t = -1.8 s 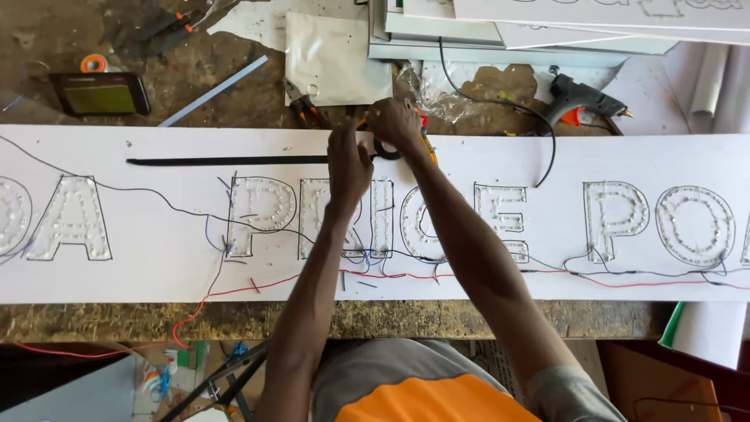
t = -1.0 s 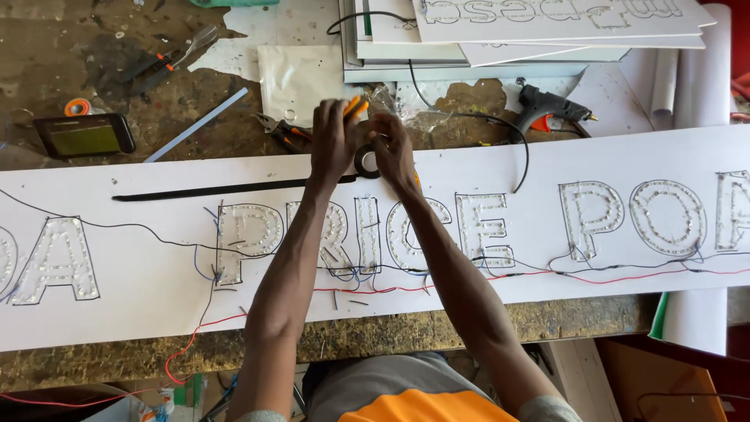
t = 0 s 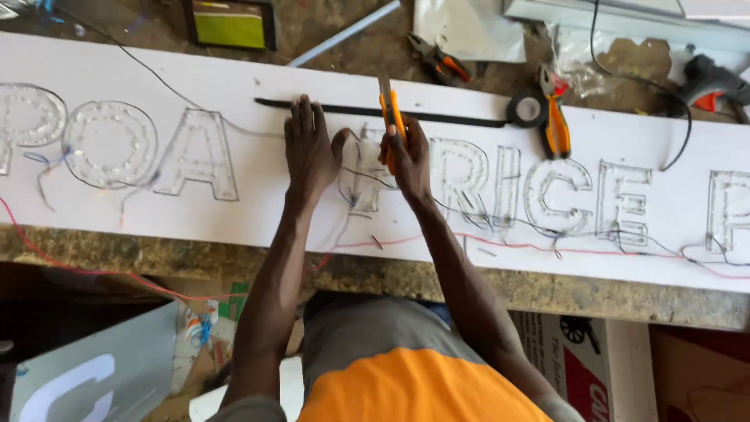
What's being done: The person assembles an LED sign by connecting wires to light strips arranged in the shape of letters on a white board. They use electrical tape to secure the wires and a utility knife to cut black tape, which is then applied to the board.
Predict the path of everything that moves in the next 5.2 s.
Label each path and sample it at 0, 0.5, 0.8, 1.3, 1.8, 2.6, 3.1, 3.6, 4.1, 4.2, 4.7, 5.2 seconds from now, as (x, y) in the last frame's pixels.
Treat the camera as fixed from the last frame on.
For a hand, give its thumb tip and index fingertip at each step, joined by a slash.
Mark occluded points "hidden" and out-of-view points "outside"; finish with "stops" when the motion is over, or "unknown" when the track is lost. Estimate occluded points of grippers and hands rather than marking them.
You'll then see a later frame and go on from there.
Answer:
orange utility knife: (391, 121) (368, 125) (360, 133) (335, 124) (334, 120) (399, 130) (408, 127) (441, 149) (474, 137) (474, 136) (478, 157) (550, 153)
left hand: (349, 129)/(317, 105) (294, 129)/(260, 104) (314, 132)/(301, 99) (315, 128)/(301, 102) (315, 128)/(302, 103) (309, 129)/(304, 104) (310, 127)/(304, 104) (364, 139)/(370, 116) (458, 158)/(459, 130) (458, 158)/(459, 130) (457, 158)/(460, 131) (514, 122)/(517, 96)
right hand: (391, 125)/(387, 118) (362, 126)/(366, 116) (352, 143)/(358, 126) (332, 139)/(329, 106) (331, 139)/(326, 104) (393, 148)/(395, 117) (404, 144)/(405, 116) (436, 167)/(440, 136) (473, 156)/(479, 128) (473, 154)/(479, 126) (483, 173)/(488, 141) (554, 153)/(559, 149)

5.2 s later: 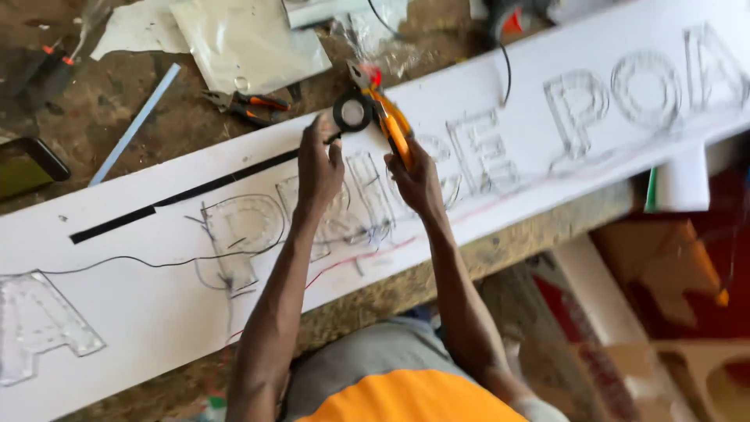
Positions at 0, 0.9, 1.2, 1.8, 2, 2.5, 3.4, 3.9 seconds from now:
orange utility knife: (398, 143) (426, 123) stops
roll of black electrical tape: (352, 113) (316, 141) (329, 148) (355, 220) (372, 258) (376, 305) (341, 306) (315, 319)
left hand: (337, 142)/(325, 118) (305, 139)/(292, 122) (288, 159)/(285, 147) (315, 239)/(321, 233) (316, 280)/(317, 270) (377, 311)/(377, 302) (328, 323)/(326, 314) (295, 333)/(298, 325)
right hand: (386, 156)/(391, 147) (336, 165)/(331, 120) (338, 156)/(331, 151) (343, 249)/(335, 241) (352, 290)/(352, 264) (428, 292)/(419, 259) (397, 265)/(394, 225) (388, 264)/(395, 230)

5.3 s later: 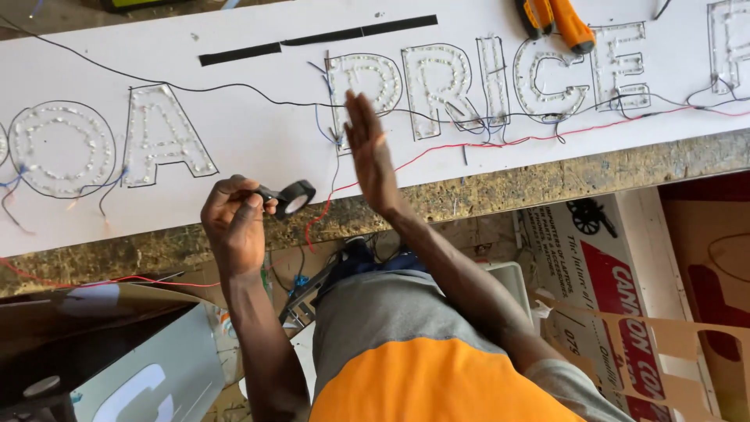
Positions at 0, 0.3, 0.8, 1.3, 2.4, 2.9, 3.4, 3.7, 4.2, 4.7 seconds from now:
roll of black electrical tape: (295, 198) (306, 193) (362, 200) (433, 167) (559, 119) (582, 64) (565, 29) (513, 3) outside outside
long strip of black tape: hidden hidden (333, 183) (373, 162) (391, 130) (382, 90) (336, 54) (348, 21) (319, 14) (319, 29)
left hand: (255, 198)/(254, 185) (280, 196)/(281, 186) (307, 172)/(307, 159) (367, 156)/(369, 154) (344, 136)/(314, 141) (268, 97)/(245, 95) (142, 29)/(110, 21) (187, 24)/outside (180, 27)/(179, 25) (190, 41)/(190, 36)
right hand: (387, 136)/(360, 92) (328, 166)/(310, 135) (360, 223)/(341, 177) (440, 189)/(435, 164) (555, 136)/(547, 110) (612, 60)/outside (616, 22)/outside (495, 8)/outside outside (445, 2)/outside

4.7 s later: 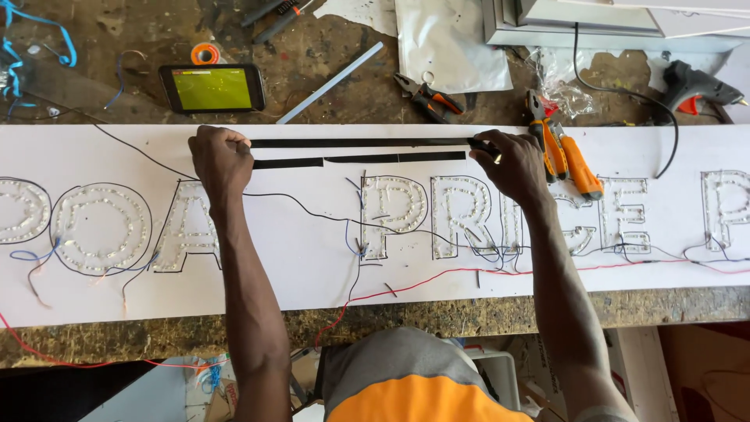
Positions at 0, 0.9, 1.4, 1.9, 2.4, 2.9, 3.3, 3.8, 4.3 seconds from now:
orange utility knife: (579, 165) (579, 165) (579, 165) (579, 165) hidden hidden hidden (572, 158) (596, 155)
roll of black electrical tape: (485, 148) (484, 141) (484, 141) (512, 131) (518, 136) (531, 134) (521, 138) (531, 148) (531, 148)
left hand: (243, 148)/(244, 146) (364, 162)/(322, 140) (484, 174)/(452, 134) (490, 175)/(462, 134) (532, 182)/(507, 139) (530, 180)/(505, 138) (543, 175)/(522, 136) (535, 182)/(516, 140) (451, 209)/(441, 178)
right hand: (477, 153)/(477, 137) (472, 145)/(475, 133) (471, 145)/(473, 136) (491, 134)/(492, 113) (513, 149)/(506, 123) (523, 133)/(539, 135) (506, 137)/(525, 145) (573, 165)/(583, 147) (583, 163)/(604, 152)

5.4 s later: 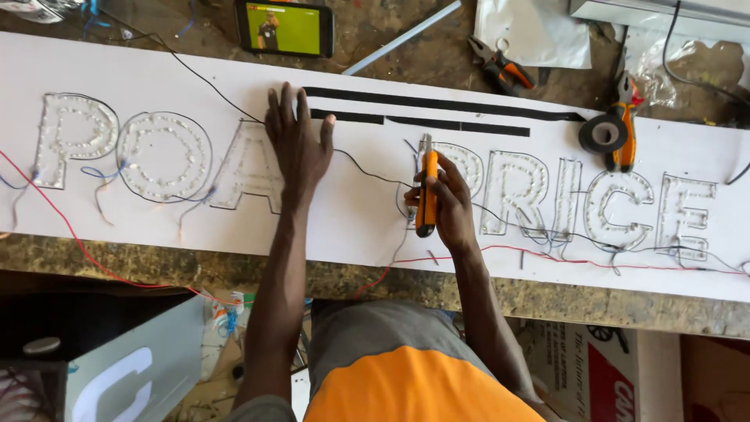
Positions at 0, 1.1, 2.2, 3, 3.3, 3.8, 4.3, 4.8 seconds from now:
orange utility knife: (428, 188) (368, 130) (435, 147) (441, 145) (444, 157) (482, 174) (512, 151) (513, 153)
left hand: (335, 118)/(303, 92) (313, 120)/(306, 102) (422, 159)/(421, 138) (417, 162)/(418, 146) (419, 162)/(417, 147) (441, 165)/(444, 153) (478, 167)/(482, 149) (482, 167)/(482, 149)
right hand: (430, 179)/(430, 153) (367, 114)/(367, 100) (434, 123)/(439, 110) (438, 120)/(445, 107) (438, 136)/(441, 125) (480, 147)/(486, 134) (508, 123)/(514, 110) (509, 128)/(514, 115)

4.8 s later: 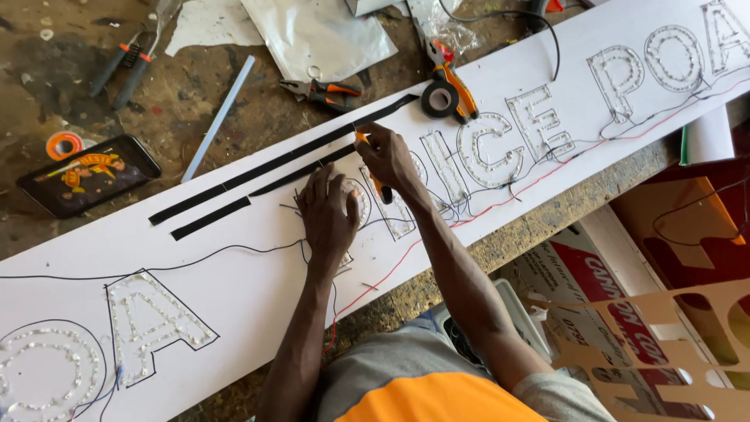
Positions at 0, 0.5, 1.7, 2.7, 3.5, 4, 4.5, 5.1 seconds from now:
orange utility knife: (371, 165) (408, 176) (460, 142) (468, 130) (473, 152) stops
short piece of black tape: hidden hidden (406, 92) (409, 94) (420, 121) (475, 266) (543, 243) (556, 214)
left hand: (354, 193)/(344, 178) (374, 192)/(358, 170) (410, 98)/(412, 85) (413, 97)/(417, 89) (446, 151)/(443, 150) (470, 262)/(465, 264) (486, 222)/(487, 225) (520, 207)/(520, 199)
right hand: (357, 144)/(355, 130) (397, 160)/(396, 138) (455, 131)/(451, 115) (464, 128)/(460, 107) (491, 136)/(444, 123) (476, 271)/(467, 268) (545, 237)/(536, 238) (556, 209)/(549, 215)

